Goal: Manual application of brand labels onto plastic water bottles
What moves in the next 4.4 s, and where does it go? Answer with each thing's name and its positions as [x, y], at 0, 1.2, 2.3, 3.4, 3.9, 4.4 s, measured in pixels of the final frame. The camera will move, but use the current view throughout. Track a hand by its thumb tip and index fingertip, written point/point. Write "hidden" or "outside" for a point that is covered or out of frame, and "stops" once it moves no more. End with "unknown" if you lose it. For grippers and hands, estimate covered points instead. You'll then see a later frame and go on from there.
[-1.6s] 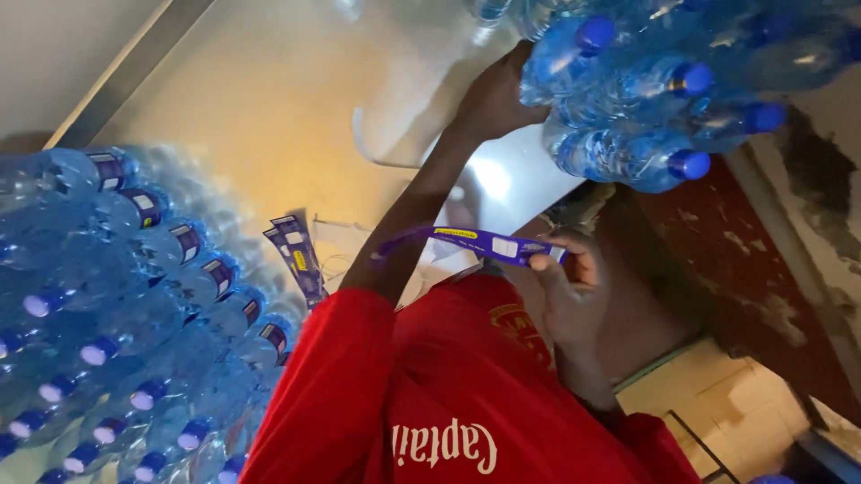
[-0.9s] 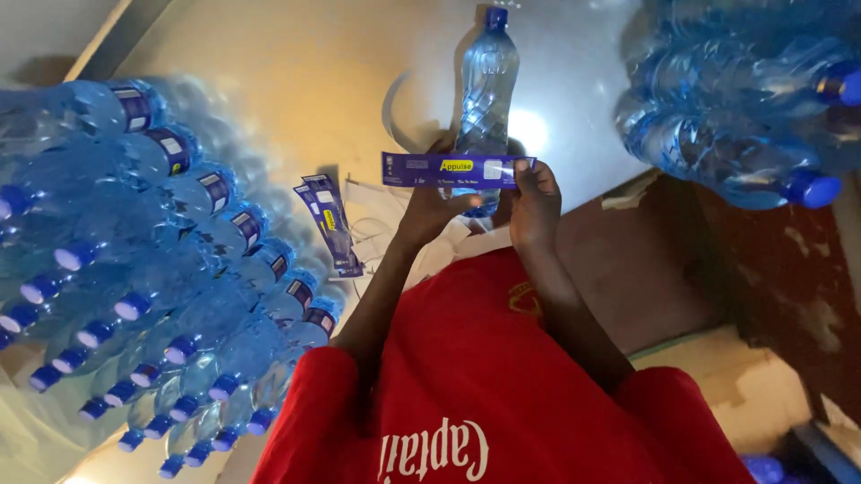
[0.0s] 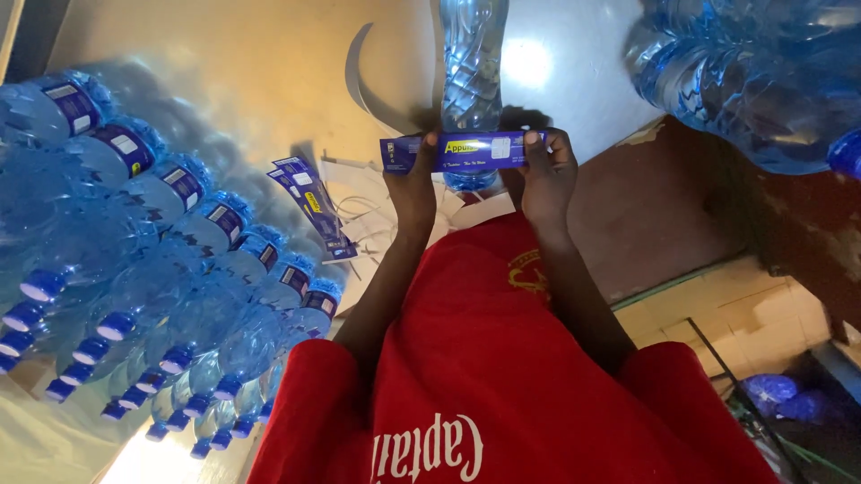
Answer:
clear blue water bottle: [471, 70] [460, 86] [428, 141] [296, 232] [50, 187] [68, 156]
purple brand label: [463, 151] [444, 146] [441, 159] [383, 250] [133, 170] hidden
purple brand label: hidden hidden hidden hidden [286, 227] [323, 185]
left hand: [438, 131]/[431, 135] [419, 121]/[416, 129] [410, 160]/[414, 144] [313, 248]/[325, 225] [274, 215]/[275, 204] [334, 195]/[306, 192]
right hand: [535, 132]/[534, 153] [488, 128]/[492, 127] [479, 66]/[435, 62] [384, 156]/[354, 93] [123, 145]/[106, 69] [108, 95]/[82, 58]

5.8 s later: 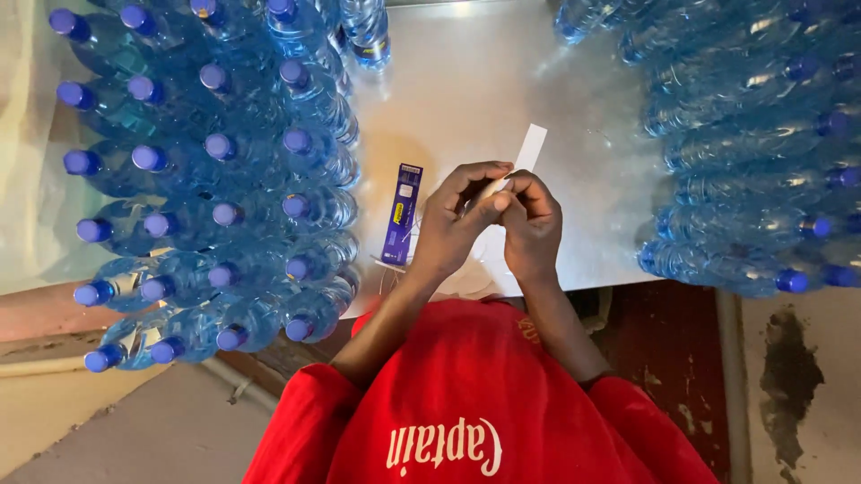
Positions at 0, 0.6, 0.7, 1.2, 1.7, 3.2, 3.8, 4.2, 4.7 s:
clear blue water bottle: hidden hidden hidden hidden hidden [755, 98] [692, 133] [593, 171] [617, 179]
purple brand label: [492, 192] [683, 211] [633, 211] [574, 214] [515, 161] [639, 129] [608, 223] [594, 190] [564, 214]
left hand: [509, 197]/[502, 170] [469, 241]/[461, 234] [486, 229]/[483, 216] [587, 210]/[589, 208] [496, 130]/[496, 124] [614, 218]/[630, 172] [685, 140]/[688, 87] [608, 196]/[584, 176] [554, 195]/[550, 205]
right hand: [498, 190]/[498, 198] [739, 216]/[742, 221] [675, 222]/[673, 223] [617, 234]/[599, 219] [552, 231]/[546, 230] [654, 209]/[667, 205] [678, 252]/[670, 248] [636, 214]/[631, 216] [597, 238]/[590, 242]

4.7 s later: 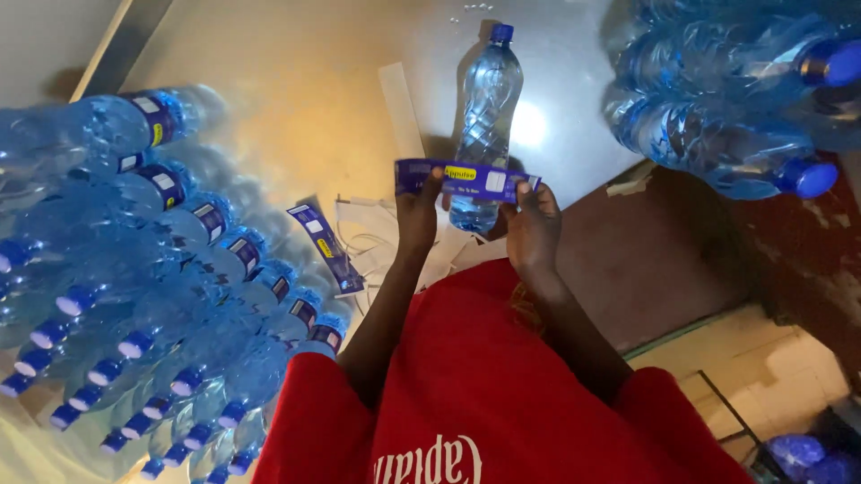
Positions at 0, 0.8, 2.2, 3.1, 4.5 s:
clear blue water bottle: [484, 129] [492, 129] [459, 136] [449, 141] [202, 206]
purple brand label: [467, 179] [475, 191] [450, 187] [438, 184] [232, 260]
left hand: [437, 170]/[444, 179] [451, 187]/[438, 168] [429, 180]/[434, 173] [414, 174]/[412, 174] [362, 225]/[365, 217]
right hand: [525, 179]/[521, 185] [536, 181]/[527, 197] [478, 159]/[466, 159] [437, 95]/[436, 100] [202, 247]/[195, 169]

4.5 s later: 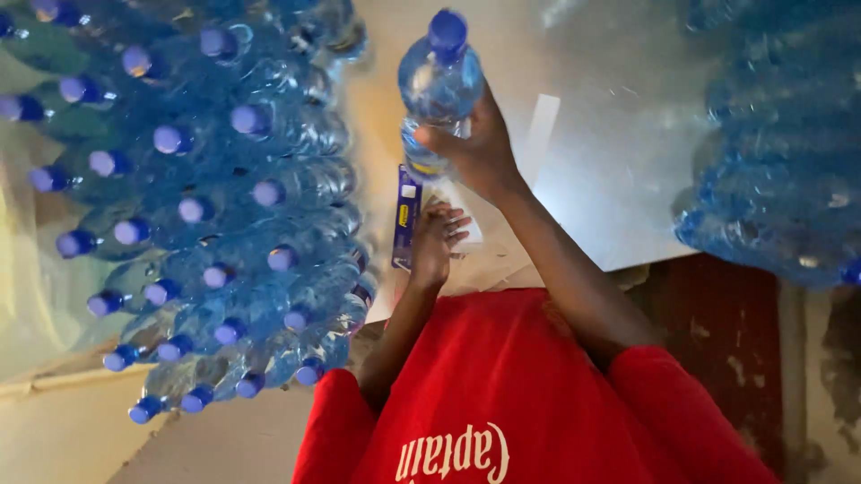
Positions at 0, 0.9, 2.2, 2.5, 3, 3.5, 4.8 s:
clear blue water bottle: [439, 100] [328, 63] stops
purple brand label: [428, 156] hidden [354, 84] stops
purple brand label: [406, 216] [404, 208] [498, 243] [527, 237] [589, 236] [587, 223] [604, 143]
left hand: [443, 210]/[446, 205] [385, 205]/[386, 201] [497, 233]/[473, 222] [518, 251]/[496, 230] [472, 205]/[459, 210] [603, 269]/[607, 231] [623, 225]/[631, 214]
right hand: [416, 131]/[439, 72] [416, 175]/[418, 171] [497, 232]/[496, 232] [530, 240]/[534, 230] [645, 242]/[647, 243] [629, 267]/[618, 255] [628, 222]/[632, 220]

